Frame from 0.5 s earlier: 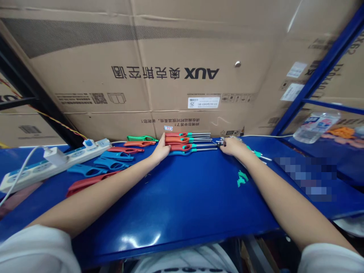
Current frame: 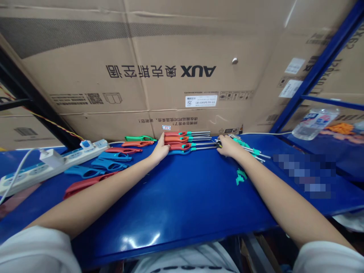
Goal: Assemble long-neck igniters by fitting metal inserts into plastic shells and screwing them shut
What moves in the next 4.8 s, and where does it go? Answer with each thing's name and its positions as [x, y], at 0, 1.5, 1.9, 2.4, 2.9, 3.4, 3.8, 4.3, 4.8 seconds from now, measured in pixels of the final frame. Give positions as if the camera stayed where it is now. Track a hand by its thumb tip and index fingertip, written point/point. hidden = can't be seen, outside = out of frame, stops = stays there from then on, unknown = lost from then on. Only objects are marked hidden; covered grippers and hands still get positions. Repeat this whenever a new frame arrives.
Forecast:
green plastic igniter shell half: [139, 137] [147, 139] [158, 139] [186, 189] [186, 171] [185, 170] [187, 166] [186, 171] [190, 170]
green plastic igniter shell half: [139, 139] [147, 141] [158, 140] [186, 191] [186, 172] [184, 172] [187, 172] [192, 184] [191, 183]
left hand: [169, 146]/[166, 131] [147, 138]/[146, 133] [156, 142]/[153, 140] [186, 192]/[185, 191] [182, 181]/[186, 168] [179, 175]/[180, 163] [178, 175]/[179, 160] [177, 175]/[179, 164] [186, 188]/[189, 175]
right hand: [219, 149]/[218, 141] [197, 165]/[200, 168] [192, 161]/[189, 153] [195, 194]/[194, 193] [200, 179]/[202, 179] [201, 176]/[202, 173] [201, 161]/[204, 164] [205, 176]/[209, 179] [199, 163]/[209, 171]

